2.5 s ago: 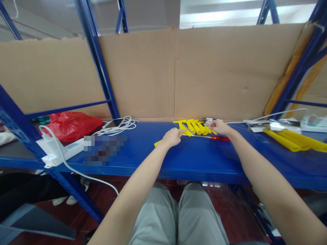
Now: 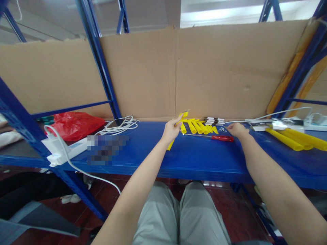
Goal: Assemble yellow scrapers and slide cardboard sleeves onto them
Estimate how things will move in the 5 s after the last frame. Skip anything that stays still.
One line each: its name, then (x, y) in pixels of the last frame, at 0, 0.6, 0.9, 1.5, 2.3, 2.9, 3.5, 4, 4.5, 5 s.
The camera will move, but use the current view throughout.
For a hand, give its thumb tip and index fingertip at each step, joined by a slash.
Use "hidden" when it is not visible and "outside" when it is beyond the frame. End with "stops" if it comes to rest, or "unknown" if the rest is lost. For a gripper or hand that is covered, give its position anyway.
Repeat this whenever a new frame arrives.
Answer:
yellow T-shaped scraper: (176, 131) (176, 135) (175, 135) (176, 136) (180, 140) (181, 140) (181, 139) (173, 135) stops
small metal screw: hidden hidden (226, 130) (214, 128) (193, 125) (192, 126) (191, 125) hidden hidden hidden
left hand: (181, 123)/(183, 116) (181, 123)/(179, 117) (180, 124)/(178, 117) (180, 124)/(179, 117) (187, 131)/(188, 123) (189, 132)/(190, 125) (187, 129)/(189, 122) (174, 124)/(171, 118) (175, 126)/(172, 121) (174, 128)/(172, 122)

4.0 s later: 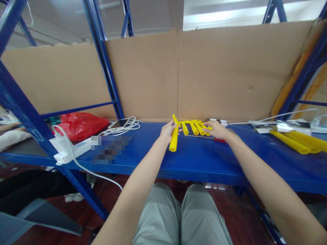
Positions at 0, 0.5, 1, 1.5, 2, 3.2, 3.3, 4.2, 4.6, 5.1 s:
red-handled screwdriver: (214, 139) (214, 139) (214, 136) (209, 128) (209, 128) (208, 128) (208, 129) stops
right hand: (202, 129)/(201, 127) (215, 142)/(219, 142) (214, 140)/(216, 138) (211, 132)/(212, 131) (212, 132)/(212, 131) (209, 131)/(210, 132) (208, 133)/(211, 131) stops

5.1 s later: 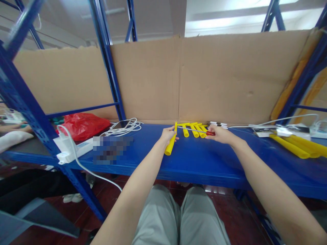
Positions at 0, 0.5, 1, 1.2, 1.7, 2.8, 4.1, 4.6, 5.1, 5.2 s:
yellow T-shaped scraper: (172, 141) (171, 141) (172, 140) (172, 141) (172, 141) (172, 141) (174, 138) (175, 138) (181, 138) (182, 138)
red-handled screwdriver: (206, 133) (205, 132) (206, 132) (205, 131) (205, 132) (206, 132) (215, 136) (221, 141) stops
left hand: (175, 132)/(174, 125) (175, 132)/(174, 125) (175, 132)/(174, 125) (176, 132)/(174, 125) (176, 132)/(174, 125) (176, 131)/(175, 125) (177, 133)/(174, 124) (179, 135)/(176, 126) (185, 135)/(183, 127) (186, 135)/(185, 128)
right hand: (206, 135)/(209, 134) (205, 135)/(209, 134) (205, 135)/(208, 134) (206, 135)/(209, 134) (204, 135)/(208, 134) (206, 135)/(209, 134) (214, 139)/(217, 138) (224, 144)/(223, 144) unknown

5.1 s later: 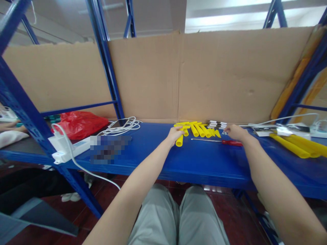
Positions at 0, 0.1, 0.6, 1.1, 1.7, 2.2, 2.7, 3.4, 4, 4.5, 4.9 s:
yellow T-shaped scraper: (180, 137) (182, 137) (183, 141) (185, 138) (184, 140) (176, 129) (168, 127) (179, 134) (189, 141) (198, 140) (196, 142)
black and white cardboard sleeve: (223, 124) (223, 124) (220, 123) (216, 119) (209, 113) (194, 121) (191, 130) (183, 129) (184, 126) (189, 123) (185, 126)
left hand: (184, 134)/(183, 126) (186, 135)/(185, 128) (188, 136)/(188, 129) (188, 134)/(187, 129) (187, 134)/(187, 130) (174, 125)/(174, 122) (165, 122)/(162, 120) unknown

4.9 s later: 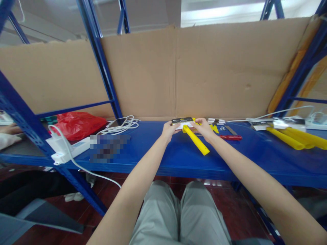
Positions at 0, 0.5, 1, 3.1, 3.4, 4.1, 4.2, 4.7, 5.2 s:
yellow T-shaped scraper: (194, 138) (192, 139) (194, 139) (272, 137) (274, 135) (271, 135) stops
black and white cardboard sleeve: (183, 123) (181, 125) (180, 128) (262, 126) stops
yellow T-shaped scraper: (183, 124) (183, 124) (183, 124) (183, 124) (183, 124) (183, 124) (183, 124) (183, 125) (176, 129)
left hand: (181, 124)/(180, 122) (178, 126)/(171, 121) (179, 127)/(176, 123) (188, 130)/(187, 129) (187, 130)/(187, 129) (183, 132)/(185, 131) (184, 134)/(186, 128) (186, 135)/(188, 129) (174, 128)/(175, 129)
right hand: (190, 122)/(195, 121) (184, 133)/(187, 121) (186, 138)/(183, 129) (264, 131)/(258, 130) (260, 127)/(258, 128) (238, 121)/(238, 120) (230, 120)/(230, 118) (222, 126)/(217, 123) (225, 126)/(220, 124)

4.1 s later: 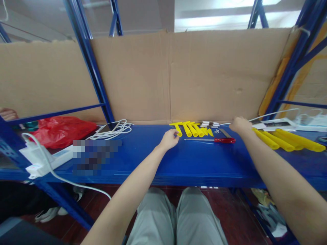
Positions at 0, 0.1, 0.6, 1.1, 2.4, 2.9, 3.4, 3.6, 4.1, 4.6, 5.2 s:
yellow T-shaped scraper: (178, 129) (178, 129) (177, 129) (170, 133) (161, 138) (162, 140) (163, 140) (163, 140) (163, 140) (164, 140) (166, 139)
flat metal scraper blade: (225, 133) (225, 133) (225, 133) (225, 133) (225, 133) (224, 132) (224, 133) (224, 133) (225, 132) (211, 131) (187, 130)
left hand: (178, 137)/(180, 135) (179, 138)/(181, 132) (181, 139)/(183, 133) (169, 132)/(169, 133) (168, 137)/(173, 131) (169, 140)/(174, 136) (169, 140)/(176, 134) (170, 140)/(177, 134) (171, 140)/(177, 135) (171, 139)/(178, 135) (174, 138)/(180, 133)
right hand: (231, 124)/(232, 122) (224, 123)/(224, 121) (217, 129)/(211, 127) (219, 129)/(214, 127) (223, 128)/(220, 127) (222, 130)/(224, 132) unknown

